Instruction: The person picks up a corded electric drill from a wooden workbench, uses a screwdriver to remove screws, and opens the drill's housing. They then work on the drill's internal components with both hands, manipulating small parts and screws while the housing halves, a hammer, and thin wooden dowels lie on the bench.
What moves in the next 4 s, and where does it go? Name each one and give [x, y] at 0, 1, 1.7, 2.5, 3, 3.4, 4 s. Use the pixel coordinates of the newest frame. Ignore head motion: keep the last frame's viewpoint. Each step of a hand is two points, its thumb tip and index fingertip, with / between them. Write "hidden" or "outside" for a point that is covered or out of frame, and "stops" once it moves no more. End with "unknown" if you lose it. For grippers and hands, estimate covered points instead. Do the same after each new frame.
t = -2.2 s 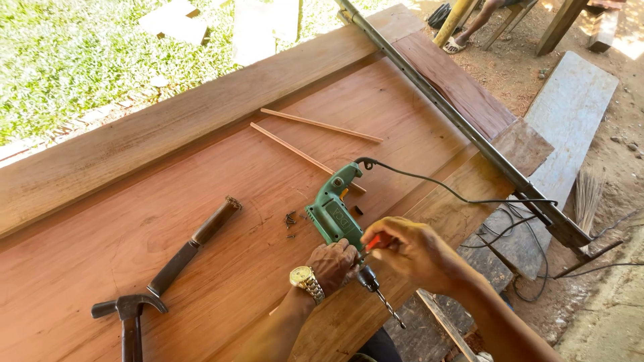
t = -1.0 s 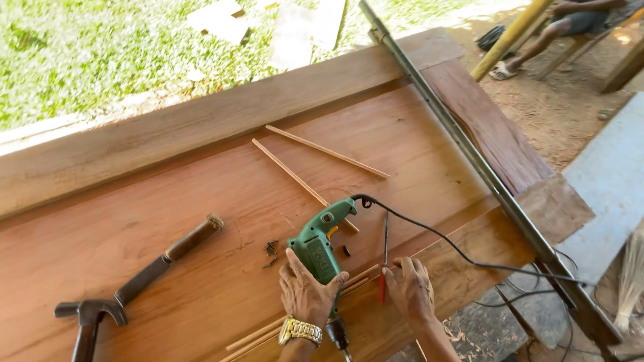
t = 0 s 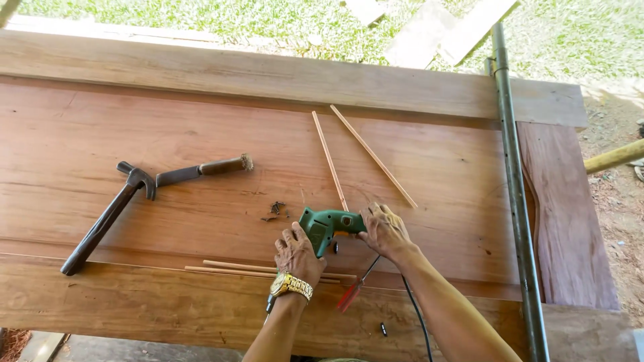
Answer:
green corded electric drill: [316, 233] [317, 243] [316, 258] [312, 256] [309, 252] [304, 263] [304, 263]
green drill housing half: [321, 225] [318, 228] [314, 241] [305, 241] [304, 235] [294, 222] [342, 179]
left hand: [324, 262]/[292, 222] [321, 264]/[292, 222] [282, 284]/[272, 260] [277, 281]/[261, 260] [273, 279]/[257, 258] [259, 241]/[245, 223] [250, 226]/[245, 215]
right hand: [360, 237]/[363, 214] [356, 244]/[359, 222] [351, 256]/[359, 236] [350, 255]/[361, 237] [345, 248]/[354, 226] [344, 226]/[348, 209] [374, 202]/[371, 206]

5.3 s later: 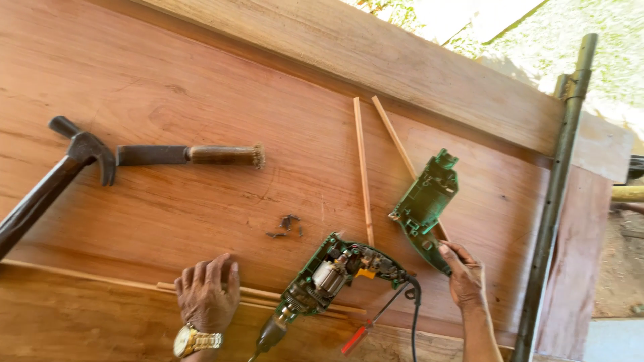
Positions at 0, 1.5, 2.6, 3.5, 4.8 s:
left hand: [235, 266]/[226, 256] [336, 260]/[343, 248] [296, 221]/[296, 204] [337, 238]/[336, 235] [322, 241]/[321, 235]

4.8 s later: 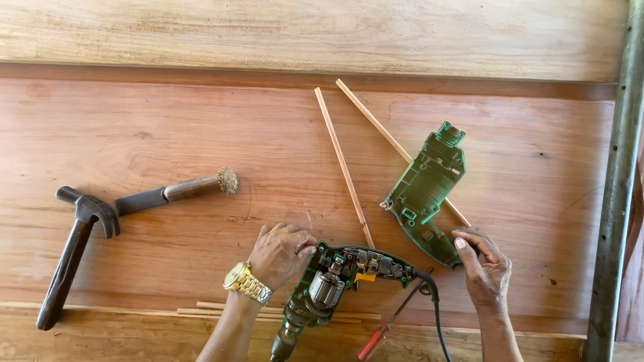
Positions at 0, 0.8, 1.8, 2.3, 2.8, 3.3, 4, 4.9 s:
left hand: [313, 249]/[313, 241] [310, 218]/[308, 217] [323, 236]/[320, 239] [252, 272]/[251, 281] [265, 297]/[245, 290] [269, 298]/[248, 287] [268, 297]/[251, 286] [269, 299]/[254, 288]
right hand: [459, 241]/[456, 234] [461, 241]/[458, 233] [463, 239]/[461, 231] [414, 266]/[417, 255] [356, 280]/[359, 265] [353, 274]/[352, 266] [353, 278]/[352, 262] [362, 281]/[365, 270]

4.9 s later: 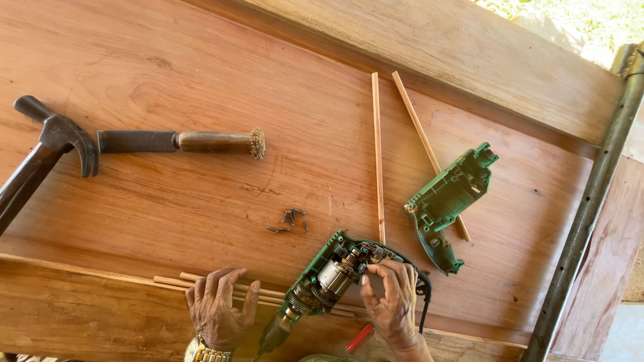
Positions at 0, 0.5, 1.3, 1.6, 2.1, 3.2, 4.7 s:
small dark carbon brush holder: [364, 268] [379, 270] [367, 269] [369, 268] [373, 271] [373, 276] [375, 280]
left hand: [256, 284]/[240, 269] [256, 284]/[241, 269] [257, 282]/[242, 269] [256, 285]/[241, 271] [255, 286]/[241, 272] [371, 284]/[369, 273] [372, 288]/[369, 279]
right hand: [365, 277]/[372, 268] [388, 277]/[387, 269] [369, 276]/[375, 268] [375, 277]/[378, 270] [381, 281]/[379, 268] [378, 286]/[379, 273] [380, 288]/[382, 272]

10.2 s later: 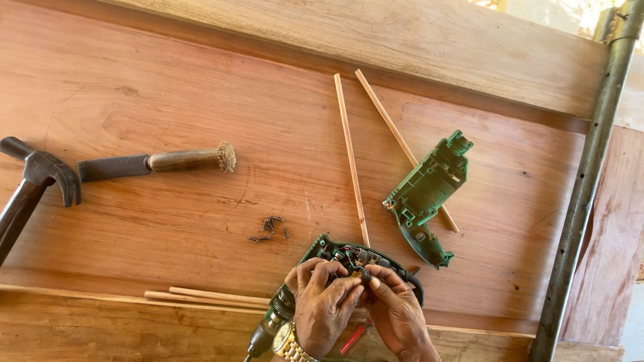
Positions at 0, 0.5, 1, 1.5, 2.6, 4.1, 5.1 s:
small dark carbon brush holder: [364, 276] [361, 276] [359, 279] [357, 276] [356, 277] [355, 251] [360, 251]
left hand: [359, 290]/[357, 280] [355, 286]/[355, 275] [354, 287]/[355, 275] [354, 285]/[353, 272] [352, 287]/[349, 276] [347, 259]/[345, 254] [346, 260]/[347, 258]
right hand: [374, 281]/[368, 269] [371, 282]/[366, 272] [367, 280]/[365, 275] [364, 277]/[365, 274] [366, 278]/[363, 273] [361, 255]/[361, 247] [368, 257]/[366, 243]

